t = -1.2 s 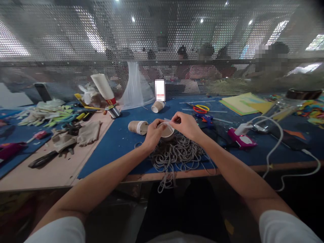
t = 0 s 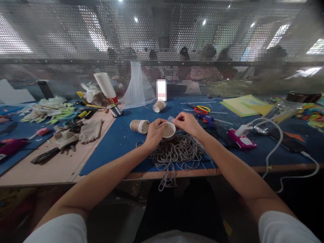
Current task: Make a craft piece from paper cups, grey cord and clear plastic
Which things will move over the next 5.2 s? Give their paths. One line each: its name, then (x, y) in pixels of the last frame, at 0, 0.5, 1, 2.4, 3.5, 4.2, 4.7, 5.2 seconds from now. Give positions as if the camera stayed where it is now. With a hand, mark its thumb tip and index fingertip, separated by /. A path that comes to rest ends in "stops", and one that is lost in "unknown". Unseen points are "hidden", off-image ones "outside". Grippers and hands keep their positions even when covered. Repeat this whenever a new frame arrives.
right hand: (173, 121)/(176, 122) (171, 122)/(174, 120) (177, 126)/(175, 126) stops

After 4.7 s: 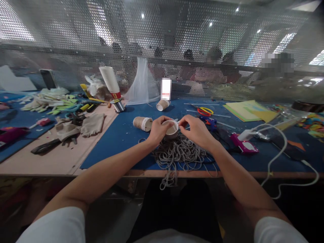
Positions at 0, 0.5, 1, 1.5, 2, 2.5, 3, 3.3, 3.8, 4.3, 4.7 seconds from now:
cord-wrapped paper cup: (172, 130) (172, 130) (172, 130) (172, 129) (172, 129) (169, 127) (164, 122) (165, 120) (170, 116) (172, 115) (171, 119)
clear plastic strip: (177, 122) (177, 122) (177, 123) (177, 123) (180, 133) (181, 126) (175, 122) (172, 114) (173, 104) (174, 121) (182, 105)
left hand: (174, 123)/(173, 122) (173, 124)/(172, 122) (171, 122)/(173, 122) (172, 123)/(173, 121) (169, 125)/(174, 121) (165, 122)/(169, 117) (162, 118)/(163, 113) (164, 116)/(164, 112) (162, 110)/(164, 109) (174, 126)/(168, 107) (172, 126)/(172, 110)
right hand: (182, 127)/(180, 127) (181, 127)/(179, 127) (181, 126)/(179, 126) (181, 126)/(179, 126) (178, 127)/(178, 123) (177, 128)/(177, 120) (168, 127)/(173, 119) (168, 130)/(171, 117) (178, 127)/(172, 109) (177, 126)/(176, 108) (188, 111)/(186, 102)

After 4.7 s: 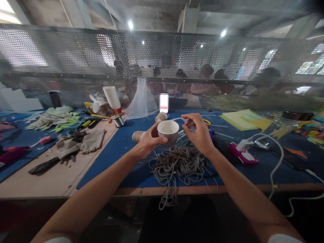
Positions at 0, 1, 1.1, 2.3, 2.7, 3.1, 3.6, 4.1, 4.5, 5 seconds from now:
clear plastic strip: (178, 119) (182, 130) (182, 130) (186, 138) (190, 145) (188, 146) (187, 148) stops
right hand: (184, 124)/(181, 116) (181, 126)/(182, 128) (181, 127)/(181, 128) (184, 127)/(179, 133) (177, 127)/(177, 127) (174, 129)/(177, 128) (175, 131)/(176, 128) (172, 127)/(176, 127) stops

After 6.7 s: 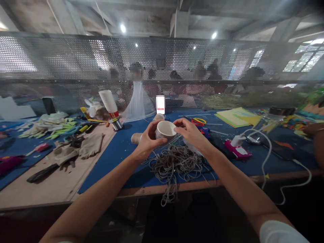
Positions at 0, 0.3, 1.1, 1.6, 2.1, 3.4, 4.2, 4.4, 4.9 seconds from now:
cord-wrapped paper cup: (166, 132) (167, 133) (164, 140) (163, 141) (163, 142) (166, 142) (166, 140) (163, 136) (166, 141)
clear plastic strip: (185, 141) (178, 130) (166, 130) (174, 141) (174, 143) (168, 133) (174, 133) (173, 128) (174, 127)
left hand: (168, 141)/(164, 121) (171, 144)/(165, 122) (164, 132)/(161, 132) (161, 132)/(162, 131) (160, 136)/(163, 135) (163, 134)/(163, 134) (162, 133)/(161, 133) (157, 129)/(157, 129) (163, 133)/(162, 133)
right hand: (174, 129)/(173, 126) (176, 130)/(174, 126) (170, 131)/(168, 131) (168, 134)/(170, 135) (168, 138)/(169, 137) (171, 135)/(170, 134) (176, 130)/(173, 128) (175, 144)/(176, 143) (173, 129)/(170, 122)

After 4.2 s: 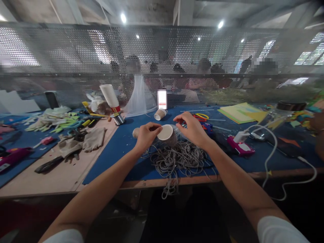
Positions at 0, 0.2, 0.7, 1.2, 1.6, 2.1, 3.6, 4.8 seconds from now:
clear plastic strip: (175, 128) (174, 123) (175, 122) (181, 108) (178, 108) (173, 111) (172, 118) (174, 114)
left hand: (163, 128)/(162, 128) (159, 124)/(158, 124) (165, 128)/(163, 128) (164, 130)/(164, 130) (164, 130)/(164, 131) (165, 131)/(164, 131) (163, 132)/(164, 132) (164, 132)/(171, 131)
right hand: (178, 125)/(174, 122) (177, 139)/(177, 138) (175, 123)/(172, 117) (171, 126)/(170, 126) (172, 128)/(170, 128) (172, 129)/(171, 130) (174, 133)/(171, 134) (173, 128)/(171, 127)

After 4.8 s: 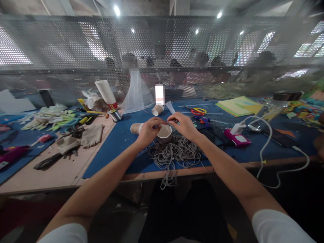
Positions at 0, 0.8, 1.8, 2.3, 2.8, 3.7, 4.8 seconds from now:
clear plastic strip: (170, 108) (171, 115) (164, 115) (158, 115) (156, 114) stops
blue hot glue gun: (204, 121) (200, 116) (199, 106) (185, 111) (178, 123) (171, 129) (172, 130)
left hand: (161, 126)/(168, 124) (161, 125)/(167, 121) (158, 124)/(163, 120) (154, 123)/(158, 118) stops
right hand: (169, 122)/(168, 121) (200, 111)/(200, 110) (199, 107)/(200, 112) (180, 118)/(181, 119) (175, 128)/(177, 125) (175, 131)/(174, 130) (178, 131)/(177, 129)

